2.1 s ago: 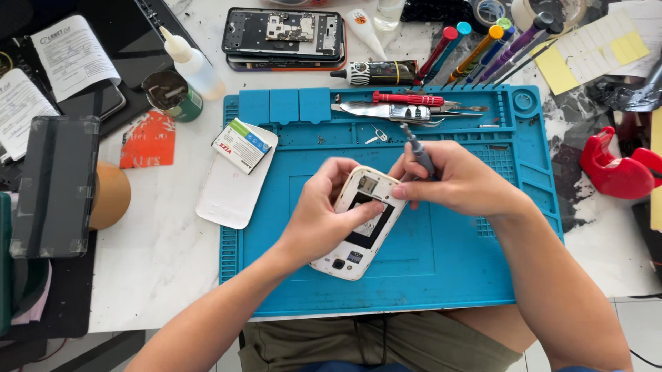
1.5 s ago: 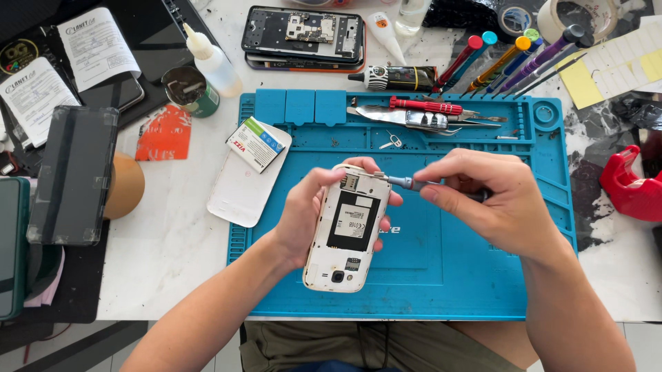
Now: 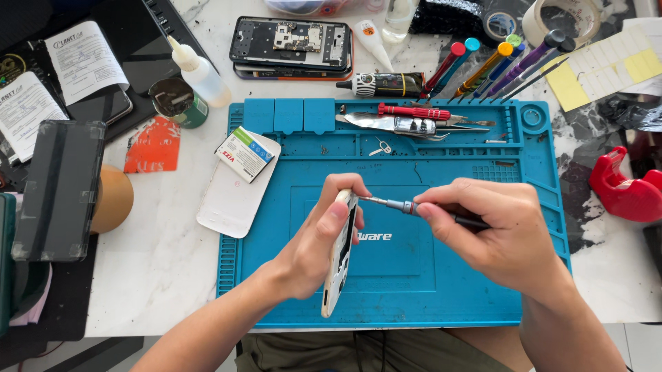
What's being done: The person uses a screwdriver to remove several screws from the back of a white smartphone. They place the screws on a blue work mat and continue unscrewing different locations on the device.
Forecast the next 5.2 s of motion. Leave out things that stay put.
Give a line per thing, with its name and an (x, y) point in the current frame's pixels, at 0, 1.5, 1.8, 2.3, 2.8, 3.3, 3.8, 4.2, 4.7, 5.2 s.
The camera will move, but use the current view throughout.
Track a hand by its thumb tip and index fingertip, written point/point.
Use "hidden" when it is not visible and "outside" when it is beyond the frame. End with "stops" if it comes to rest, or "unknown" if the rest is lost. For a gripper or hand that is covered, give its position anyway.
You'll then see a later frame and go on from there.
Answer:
white smartphone with back cover removed: (339, 253) (349, 269) (343, 251) (348, 249) (344, 267) (340, 284) (338, 279) (342, 244) (346, 247) (356, 246)
blue-grey precision screwdriver: (424, 211) (428, 236) (432, 250) (440, 249) (427, 241) (424, 234) (422, 223) (421, 206) (417, 211) (428, 179)
left hand: (340, 202)/(367, 197) (356, 244)/(375, 228) (357, 280)/(369, 239) (367, 289)/(373, 238) (348, 255)/(371, 240) (339, 239)/(365, 233) (343, 210)/(371, 214) (326, 184)/(354, 153) (354, 222)/(374, 169) (368, 227)/(357, 191)
right hand: (423, 209)/(418, 207) (430, 243)/(417, 252) (436, 250)/(414, 252) (439, 262)/(413, 208) (422, 249)/(425, 252) (415, 243)/(412, 240) (411, 235)/(413, 227) (415, 215)/(409, 213) (411, 220)/(405, 199) (384, 202)/(414, 200)

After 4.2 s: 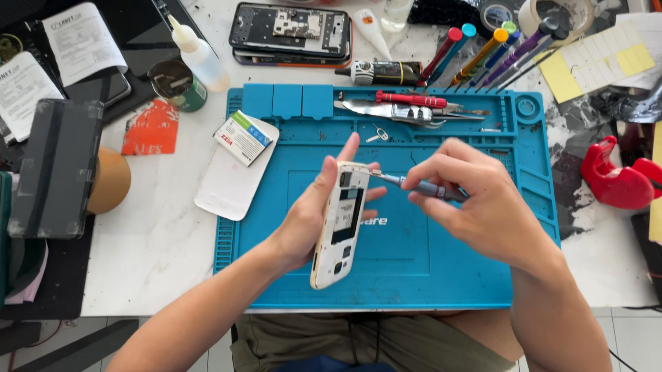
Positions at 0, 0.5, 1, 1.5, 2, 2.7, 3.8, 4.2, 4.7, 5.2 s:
white smartphone with back cover removed: (340, 225) (344, 228) (354, 229) (357, 234) (360, 232) (365, 227) (357, 222) (357, 222) (360, 221) (338, 209)
blue-grey precision screwdriver: (419, 186) (415, 190) (426, 160) (388, 171) (398, 176) (425, 155) (442, 130) (440, 132) (438, 137) (416, 146)
left hand: (327, 160)/(354, 135) (353, 202)/(374, 150) (366, 208)/(356, 173) (371, 209)/(370, 168) (376, 214)/(379, 162) (390, 209)/(398, 201) (316, 137)/(317, 139) (309, 132)/(320, 129) (404, 252)/(387, 180) (370, 193)/(336, 177)
right hand: (413, 195)/(407, 192) (409, 200)/(403, 179) (382, 183)/(412, 181) (383, 184)/(394, 184) (397, 185)/(402, 185) (409, 191)/(424, 182) (409, 160)/(434, 157) (409, 157)/(428, 159) (441, 131)/(419, 138) (418, 158)/(410, 140)

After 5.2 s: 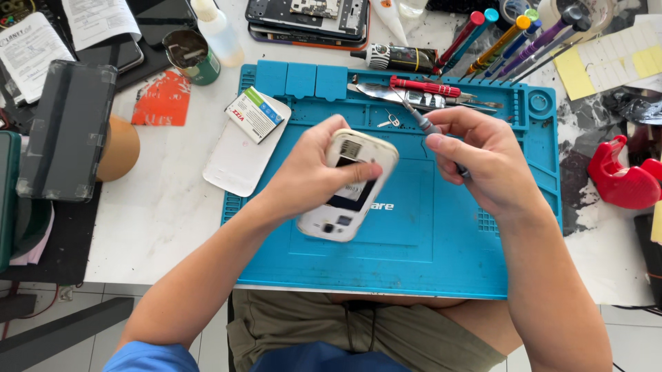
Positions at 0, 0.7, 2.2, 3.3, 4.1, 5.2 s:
white smartphone with back cover removed: (348, 186) (355, 184) (353, 225) stops
blue-grey precision screwdriver: (429, 128) (564, 135) (497, 117) (405, 149) (401, 159) (408, 157)
left hand: (381, 171)/(348, 154) (371, 146)/(370, 128) (376, 192)/(383, 173) (370, 182)/(373, 180) (368, 182)/(375, 179) (422, 168)/(456, 113)
right hand: (430, 140)/(423, 122) (522, 138)/(525, 106) (485, 119)/(555, 101) (392, 161)/(416, 121) (383, 168)/(409, 136) (411, 174)/(425, 147)

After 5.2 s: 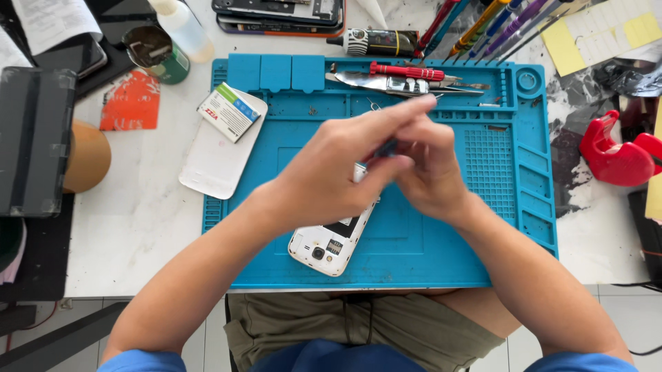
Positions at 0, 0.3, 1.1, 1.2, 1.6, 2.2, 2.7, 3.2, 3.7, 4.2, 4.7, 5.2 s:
blue-grey precision screwdriver: (387, 149) (390, 143) (376, 161) (376, 150) (384, 148) (386, 142) (379, 152) (375, 151) (374, 152) (383, 143) (469, 91) (453, 95)
left hand: (400, 161)/(431, 100) (390, 150)/(407, 84) (399, 142)/(416, 121) (379, 173)/(380, 90) (370, 174)/(364, 170) (366, 166)/(356, 168) (364, 173)/(351, 172) (367, 173)/(352, 171) (365, 175)/(351, 176) (369, 174)/(355, 167) (330, 124)/(322, 129) (314, 106)/(304, 108)
right hand: (390, 167)/(404, 137) (395, 158)/(385, 135) (368, 170)/(391, 154) (370, 166)/(378, 151) (371, 176)/(398, 144) (378, 161)/(387, 139) (379, 165)/(376, 150) (381, 157)/(371, 138) (376, 161)/(368, 138) (373, 159)/(381, 129) (454, 95)/(524, 51) (440, 99)/(498, 52)

